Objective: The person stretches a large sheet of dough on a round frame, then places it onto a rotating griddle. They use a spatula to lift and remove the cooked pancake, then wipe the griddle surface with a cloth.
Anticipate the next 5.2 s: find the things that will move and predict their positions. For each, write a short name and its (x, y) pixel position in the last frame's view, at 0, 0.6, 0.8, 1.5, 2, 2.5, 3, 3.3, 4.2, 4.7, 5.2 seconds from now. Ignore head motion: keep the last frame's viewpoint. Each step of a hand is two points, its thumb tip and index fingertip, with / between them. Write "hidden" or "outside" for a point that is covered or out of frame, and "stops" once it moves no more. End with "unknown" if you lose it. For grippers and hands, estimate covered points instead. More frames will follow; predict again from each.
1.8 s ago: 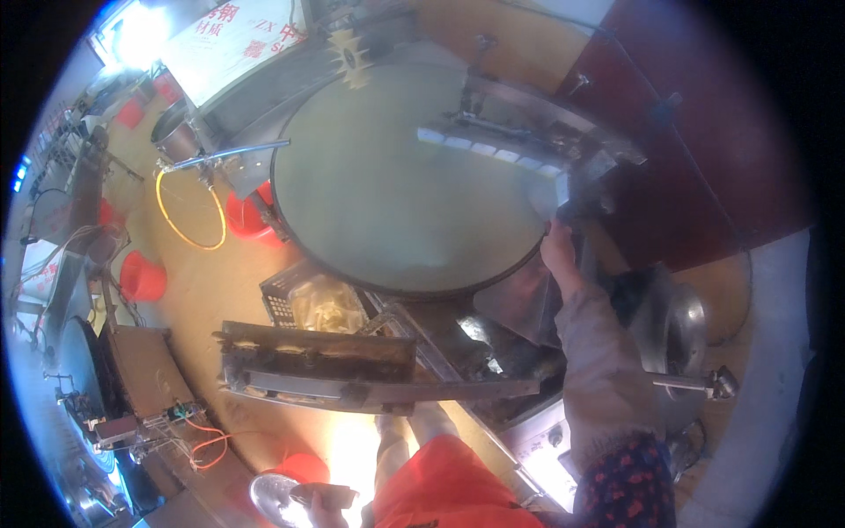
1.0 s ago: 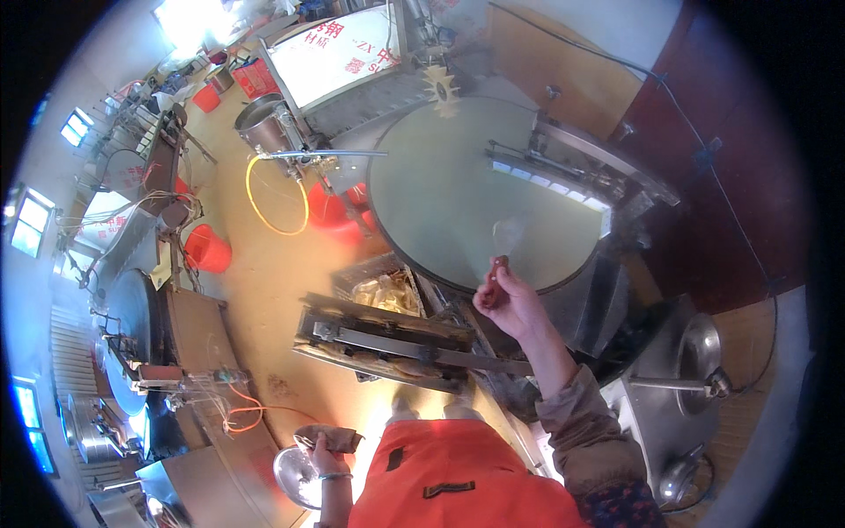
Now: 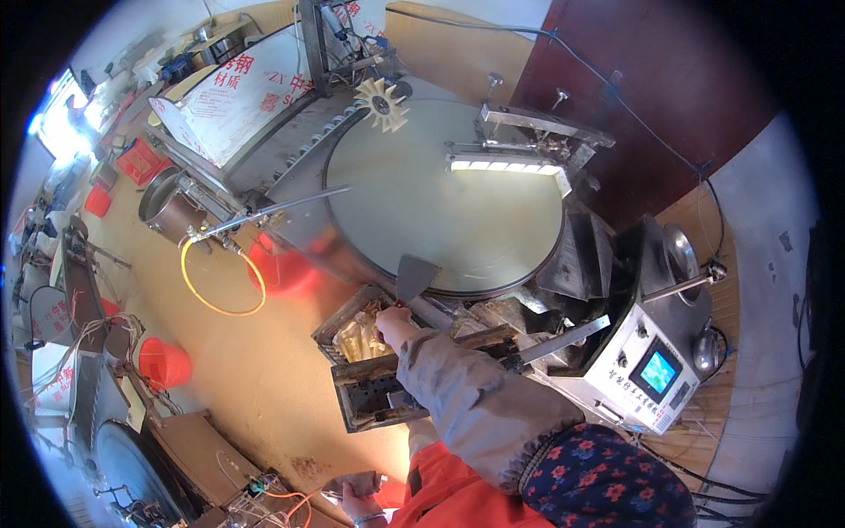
metal spatula with red-brown handle: (411, 285) (411, 284) (409, 280) (461, 222) (458, 178) (436, 207) (451, 198) (457, 197) (456, 202) (439, 253) (407, 272)
brown wiping cloth: (354, 486) (345, 478) (343, 476) (343, 473) (372, 487) (377, 476) (372, 489) (373, 483) (381, 476) (373, 469) (371, 484)
left hand: (342, 483)/(344, 475) (334, 475)/(329, 470) (333, 472)/(328, 466) (333, 470)/(326, 467) (360, 484)/(354, 481) (365, 474)/(361, 470) (361, 486)/(354, 482) (364, 480)/(355, 478) (368, 473)/(361, 468) (362, 466)/(355, 463) (360, 481)/(354, 478)
right hand: (371, 318)/(373, 321) (380, 313)/(381, 316) (375, 321)/(379, 319) (453, 246)/(459, 248) (447, 188)/(449, 193) (428, 219)/(429, 224) (444, 208)/(446, 211) (451, 205)/(450, 211) (450, 211)/(451, 222) (415, 265)/(407, 273) (376, 302)/(374, 304)

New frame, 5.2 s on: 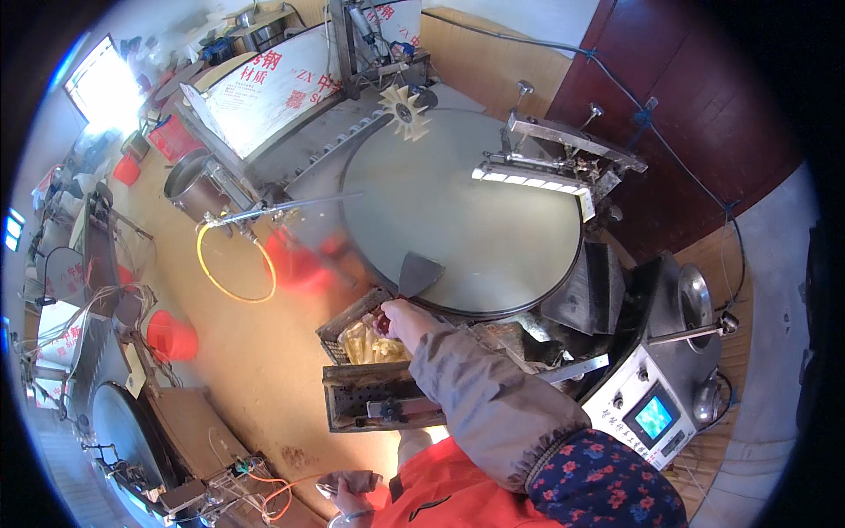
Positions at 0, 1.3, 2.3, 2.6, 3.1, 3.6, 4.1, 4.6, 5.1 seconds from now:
metal spatula with red-brown handle: (413, 282) (424, 292) (581, 378) (670, 401) (676, 363) (686, 368) stops
brown wiping cloth: (349, 483) (314, 482) (249, 431) (294, 429) (402, 431) (421, 389) (531, 250) (565, 209) (565, 202)
left hand: (338, 479)/(333, 475) (304, 480)/(294, 478) (235, 430)/(236, 422) (283, 428)/(288, 414) (390, 431)/(383, 412) (411, 383)/(407, 361) (535, 237)/(535, 236) (560, 199)/(559, 200) (559, 188)/(562, 188)
right hand: (380, 308)/(378, 310) (406, 284)/(402, 291) (553, 429)/(557, 420) (655, 431)/(659, 426) (673, 376)/(679, 367) (628, 418)/(630, 411) (594, 440)/(596, 434) (598, 450)/(599, 447) (605, 448)/(605, 447)

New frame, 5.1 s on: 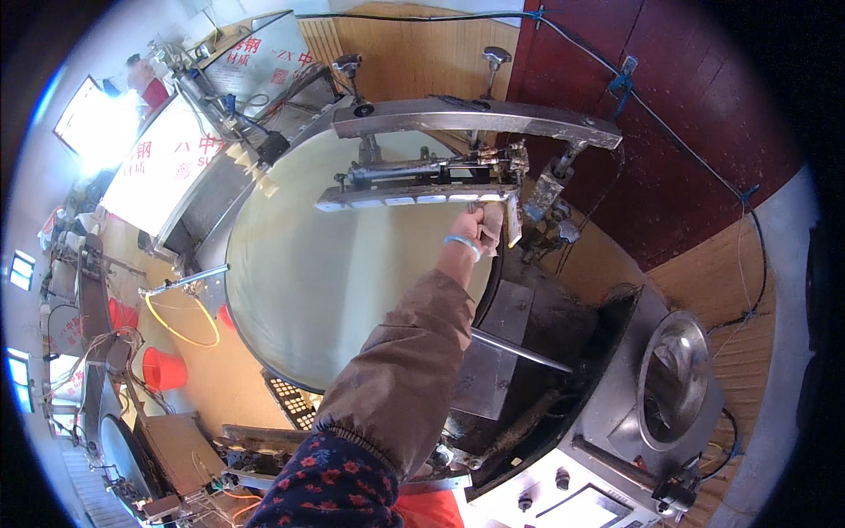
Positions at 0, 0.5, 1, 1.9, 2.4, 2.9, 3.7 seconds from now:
brown wiping cloth: (488, 224) (474, 223) (430, 226) (356, 226) (268, 218) (184, 347) (240, 461)
left hand: (477, 206)/(484, 205) (458, 210)/(469, 212) (421, 211)/(431, 211) (341, 221)/(352, 217) (255, 214)/(261, 200) (166, 340)/(184, 337) (225, 459)/(237, 452)
right hand: outside/(530, 527) outside outside/(532, 527) outside/(531, 527) (509, 521)/(514, 513) (475, 524)/(477, 519) (576, 525)/(580, 523)

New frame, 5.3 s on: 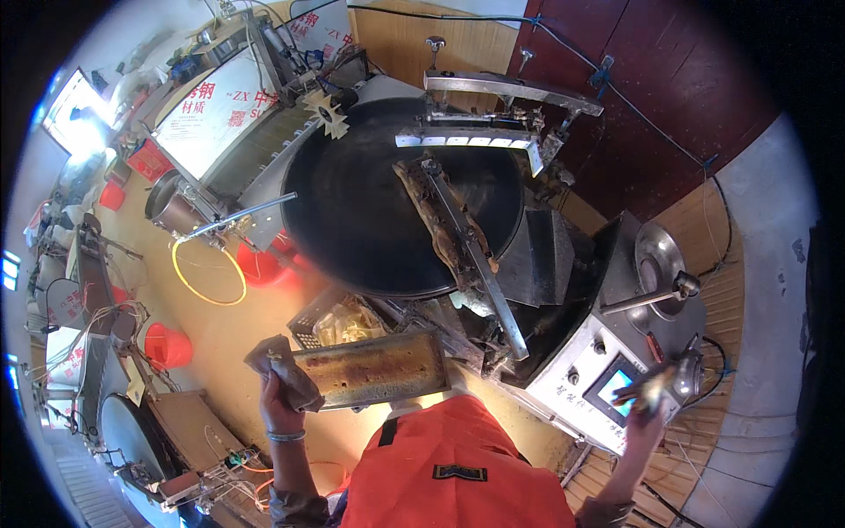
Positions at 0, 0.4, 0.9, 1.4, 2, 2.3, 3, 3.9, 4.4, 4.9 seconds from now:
brown wiping cloth: (285, 371) (278, 401) (284, 429) (239, 437) (237, 455) (238, 447) (249, 452) (218, 453) (226, 476) (214, 463)
rectangular oiling pad with handle: (647, 385) (504, 194) (469, 213) (423, 242) (344, 251) (484, 209) (478, 194) (391, 273) (340, 266) (271, 261)
left hand: (272, 373)/(275, 354) (265, 405)/(265, 390) (262, 427)/(268, 410) (229, 450)/(232, 435) (221, 459)/(228, 444) (220, 447)/(229, 433) (230, 459)/(238, 444) (214, 465)/(214, 452) (216, 483)/(217, 472) (201, 463)/(207, 450)
right hand: (667, 397)/(658, 384) (515, 188)/(523, 179) (466, 195)/(473, 198) (418, 226)/(427, 229) (343, 237)/(354, 240) (476, 191)/(481, 200) (464, 175)/(469, 181) (392, 263)/(401, 263) (332, 255)/(345, 256) (286, 267)/(289, 244)

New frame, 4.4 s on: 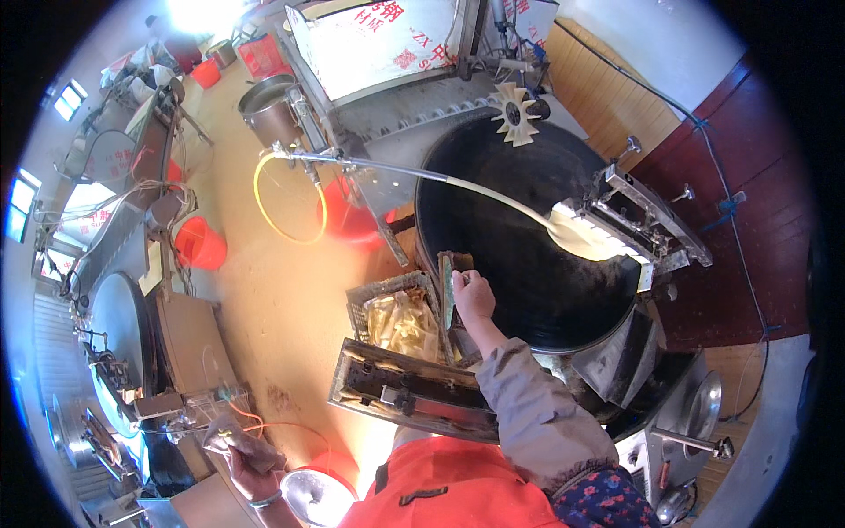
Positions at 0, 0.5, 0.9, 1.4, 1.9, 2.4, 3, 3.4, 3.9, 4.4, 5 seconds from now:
metal spatula with red-brown handle: (664, 469) (664, 469) (664, 469) (664, 469) (664, 469) (635, 481) (569, 500) (486, 510) (465, 527) (469, 524) (488, 503)
brown wiping cloth: (243, 442) (244, 437) (437, 446) (564, 488) (546, 492) (518, 489) (407, 490) (387, 499) (405, 522) outside (412, 524)
rectangular oiling pad with handle: (454, 285) (444, 281) (641, 478) (702, 410) (683, 423) stops
left hand: (229, 447)/(233, 434) (226, 428)/(239, 417) (407, 444)/(417, 433) (542, 478)/(547, 453) (517, 487)/(528, 470) (497, 475)/(501, 443) (401, 476)/(405, 446) (380, 483)/(387, 467) (399, 503)/(397, 482) (410, 511)/(405, 493) (404, 503)/(407, 483)
right hand: (455, 274)/(464, 279) (459, 298)/(478, 280) (659, 483)/(668, 477) (708, 416)/(716, 409) (682, 454)/(682, 454) (642, 455)/(649, 452) (580, 498)/(590, 484) (512, 514)/(520, 501) (494, 523)/(501, 513) (497, 521)/(504, 511) (499, 509)/(509, 494)

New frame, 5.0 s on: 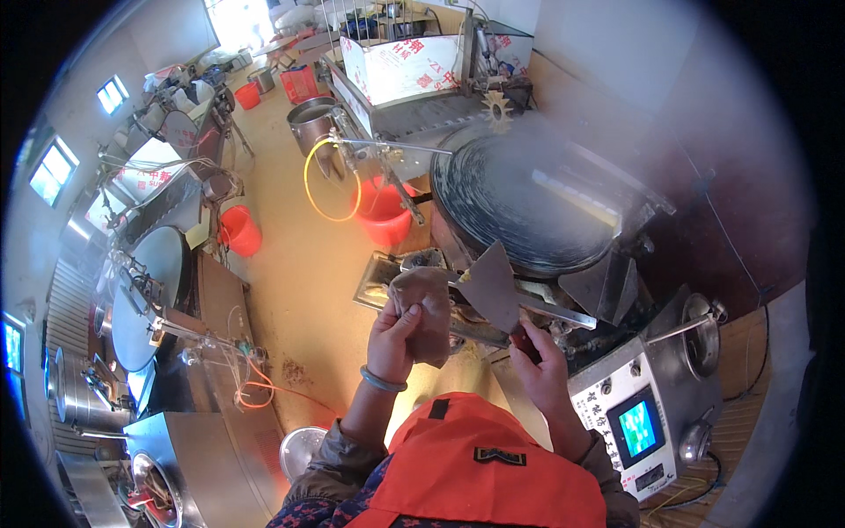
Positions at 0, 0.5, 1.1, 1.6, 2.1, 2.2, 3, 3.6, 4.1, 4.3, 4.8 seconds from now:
metal spatula with red-brown handle: (496, 296) (521, 309) (632, 397) (662, 455) (662, 442) (659, 432) (662, 390) (631, 362) (582, 321) (553, 313) (475, 240)
brown wiping cloth: (422, 313) (424, 331) (523, 354) (642, 398) (684, 405) stops
left hand: (417, 310)/(420, 288) (415, 326)/(419, 307) (512, 348)/(521, 333) (645, 391)/(647, 387) (645, 412)/(644, 408) (632, 422)/(630, 422) (455, 396)/(456, 391) (478, 388)/(477, 381) (575, 370)/(578, 355) (568, 350)/(573, 337) (497, 265)/(503, 262)
right hand: (514, 351)/(520, 321) (524, 366)/(534, 342) (604, 436)/(619, 424) (631, 481)/(644, 476) (636, 472)/(651, 467) (634, 465)/(648, 457) (651, 412)/(657, 403) (647, 414)/(653, 402) (595, 363)/(601, 340) (570, 354)/(575, 328) (559, 348)/(564, 325)

